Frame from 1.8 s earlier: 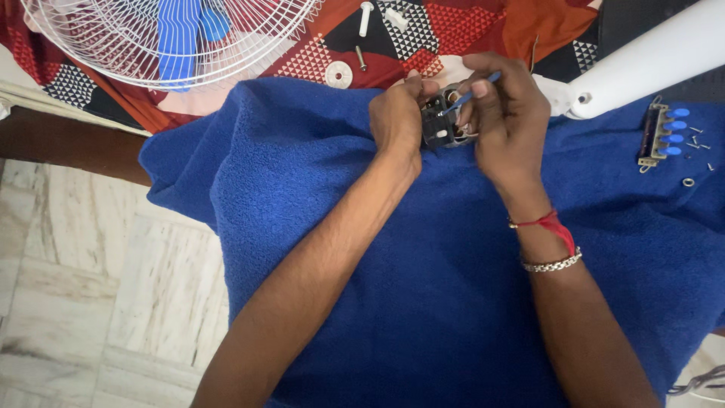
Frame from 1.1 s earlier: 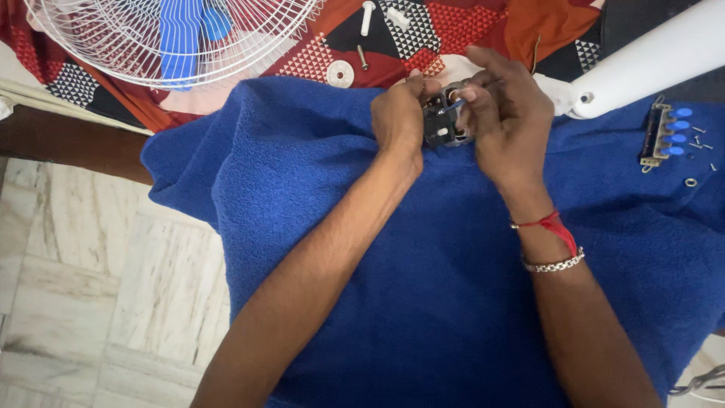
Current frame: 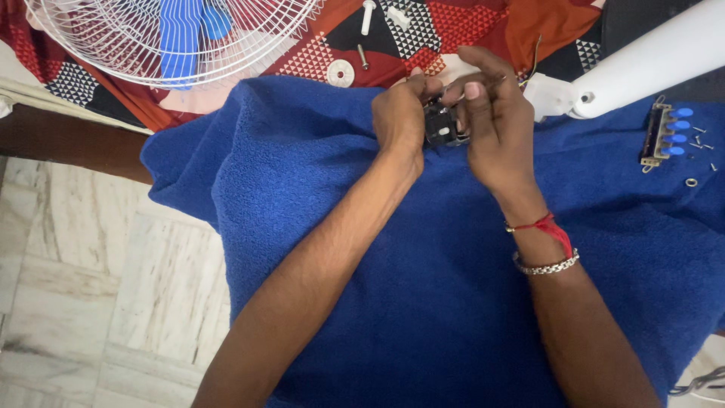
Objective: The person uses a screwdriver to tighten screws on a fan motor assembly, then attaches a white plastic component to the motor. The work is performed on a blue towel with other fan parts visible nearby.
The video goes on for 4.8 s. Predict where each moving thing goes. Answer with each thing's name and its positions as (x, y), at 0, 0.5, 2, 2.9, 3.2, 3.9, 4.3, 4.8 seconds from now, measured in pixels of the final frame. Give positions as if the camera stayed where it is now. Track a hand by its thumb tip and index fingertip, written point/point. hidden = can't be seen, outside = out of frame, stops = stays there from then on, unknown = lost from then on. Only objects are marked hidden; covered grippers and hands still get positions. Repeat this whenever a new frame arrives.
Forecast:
small blue screwdriver: (462, 100) (461, 103) (486, 69) hidden hidden (638, 146) (518, 126) (508, 75)
fan motor assembly: (445, 120) (446, 118) (448, 116) (459, 110) (454, 109) (452, 109) (453, 112) (454, 122)
left hand: (420, 74)/(436, 79) (419, 76)/(435, 82) (420, 73)/(437, 83) (412, 73)/(432, 85) (407, 68)/(429, 82) (411, 67)/(427, 77) (428, 65)/(440, 79) (459, 90)/(466, 98)
right hand: (470, 83)/(463, 56) (473, 83)/(479, 54) (463, 121)/(442, 106) (683, 130)/(692, 129) (650, 180)/(647, 169) (626, 153)/(615, 125) (479, 120)/(492, 86) (464, 104)/(471, 90)

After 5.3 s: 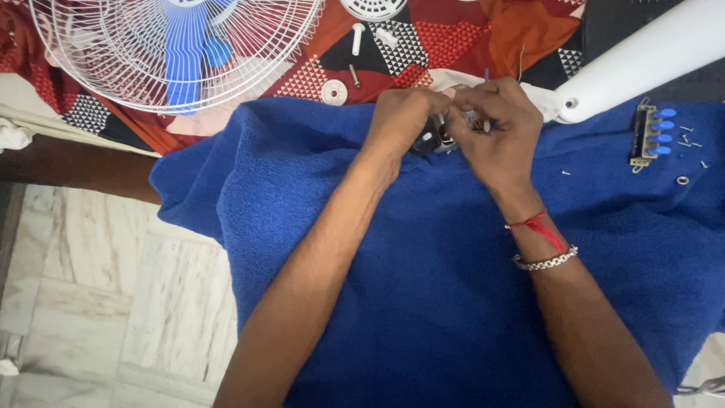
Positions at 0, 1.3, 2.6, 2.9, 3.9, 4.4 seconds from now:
small blue screwdriver: (486, 82) (497, 78) hidden hidden (478, 140) (476, 135)
white plastic disc: (333, 93) (333, 93) hidden hidden (423, 116) (422, 121)
left hand: (447, 93)/(449, 107) (420, 97)/(414, 73) (352, 119)/(337, 66) (347, 85)/(324, 68) (421, 135)/(429, 104) (423, 144)/(422, 110)
right hand: (452, 115)/(457, 98) (446, 120)/(460, 90) (439, 132)/(440, 120) (441, 135)/(443, 123) (445, 134)/(445, 122) (446, 131)/(447, 119)

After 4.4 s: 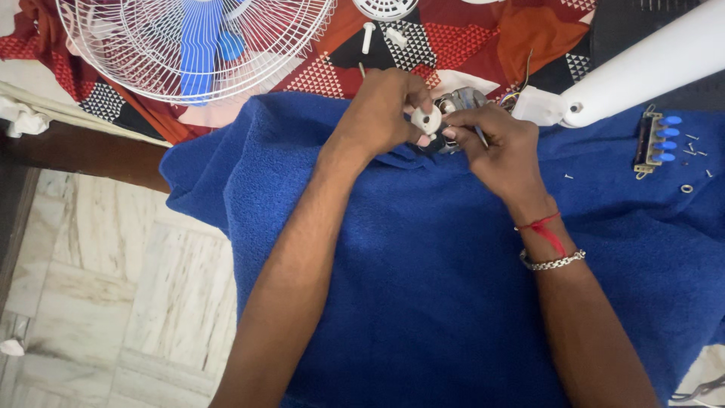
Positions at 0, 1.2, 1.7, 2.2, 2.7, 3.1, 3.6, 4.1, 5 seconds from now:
left hand: (426, 142)/(427, 109) (422, 137)/(437, 118) (429, 137)/(434, 112) (425, 141)/(426, 113) (417, 151)/(414, 122) (423, 157)/(427, 118) (422, 157)/(427, 114) (426, 154)/(433, 111) (428, 136)/(447, 93)

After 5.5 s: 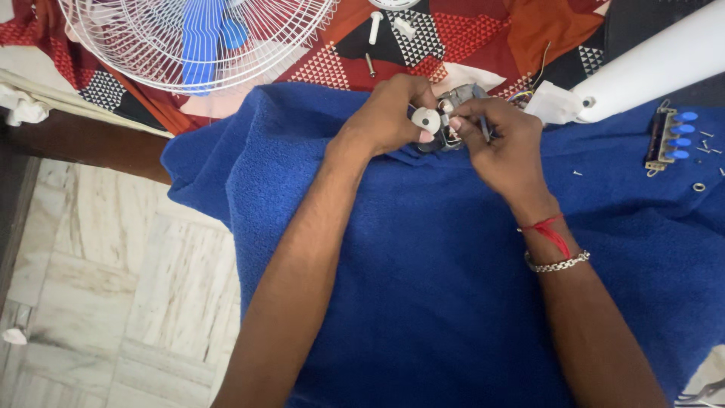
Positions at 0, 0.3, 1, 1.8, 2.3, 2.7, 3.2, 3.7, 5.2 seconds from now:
small blue screwdriver: (485, 127) (491, 127) (488, 94) (490, 97) (491, 95) (488, 93) (488, 91) (499, 132) (483, 114)
fan motor assembly: (453, 112) (455, 111) (463, 105) (468, 103) (466, 104) (463, 109) (462, 112) stops
white plastic disc: (426, 121) (428, 120) (444, 120) stops
left hand: (431, 138)/(430, 112) (429, 151)/(429, 102) (439, 135)/(446, 105) (443, 135)/(448, 103) (443, 132)/(449, 104) (452, 118)/(448, 106) (443, 120)/(444, 106) (443, 119)/(444, 105) (442, 121)/(434, 120)
right hand: (457, 119)/(461, 111) (460, 118)/(465, 108) (459, 122)/(462, 115) (453, 129)/(458, 121) (460, 132)/(457, 124) (464, 135)/(454, 121) (481, 139)/(456, 118) (482, 130)/(467, 111) (492, 110)/(496, 102)

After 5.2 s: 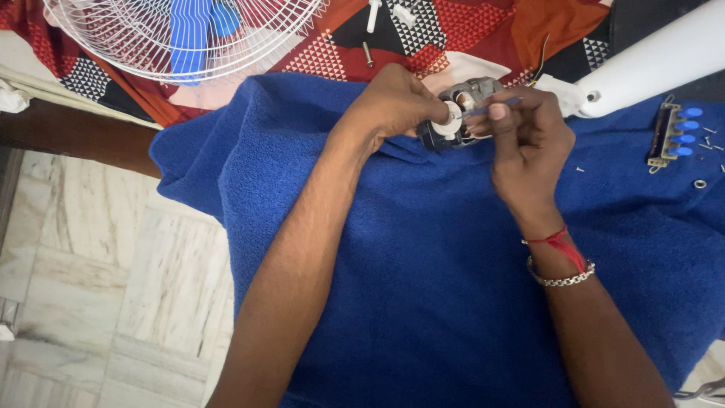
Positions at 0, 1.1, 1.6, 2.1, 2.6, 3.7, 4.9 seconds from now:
left hand: (444, 116)/(436, 115) (445, 120)/(441, 115) (445, 117)/(443, 114) (437, 139)/(452, 93) (442, 142)/(454, 102) (447, 126)/(456, 101) (447, 118)/(451, 99)
right hand: (497, 104)/(501, 97) (498, 102)/(503, 95) (490, 102)/(504, 67) (493, 104)/(489, 79) (495, 99)/(499, 71) (498, 100)/(504, 74) (489, 110)/(498, 81)

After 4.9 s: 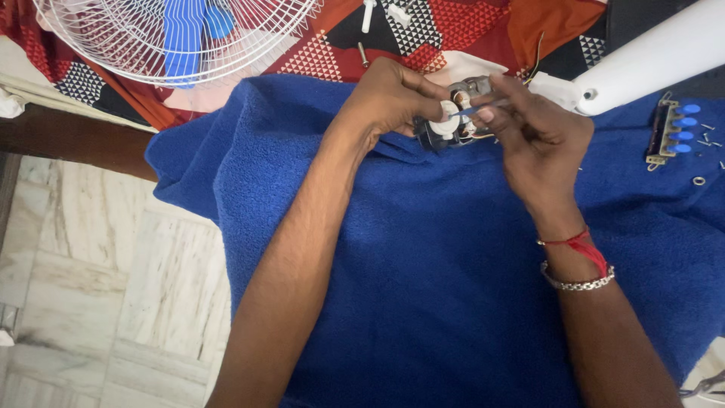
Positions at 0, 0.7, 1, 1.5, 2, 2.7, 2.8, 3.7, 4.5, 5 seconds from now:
small blue screwdriver: (476, 109) (470, 110) (473, 109) (474, 108) (470, 109) (471, 109) (470, 109) (467, 116) (466, 114) (460, 114)
fan motor assembly: (459, 112) (457, 113) (457, 111) (456, 111) (456, 112) (456, 113) (456, 113) (466, 107) (473, 94) (474, 96)
left hand: (444, 116)/(448, 97) (440, 113)/(446, 98) (442, 112)/(445, 97) (441, 114)/(443, 97) (439, 115)/(443, 96) (440, 114)/(443, 98) (439, 114)/(443, 97) (432, 134)/(448, 100) (448, 131)/(457, 87) (449, 127)/(456, 90)
right hand: (486, 108)/(494, 79) (486, 94)/(491, 63) (488, 100)/(486, 69) (492, 98)/(491, 72) (481, 99)/(488, 90) (487, 92)/(491, 83) (484, 88)/(497, 80) (487, 114)/(483, 108) (479, 117)/(481, 113) (480, 130)/(474, 122)

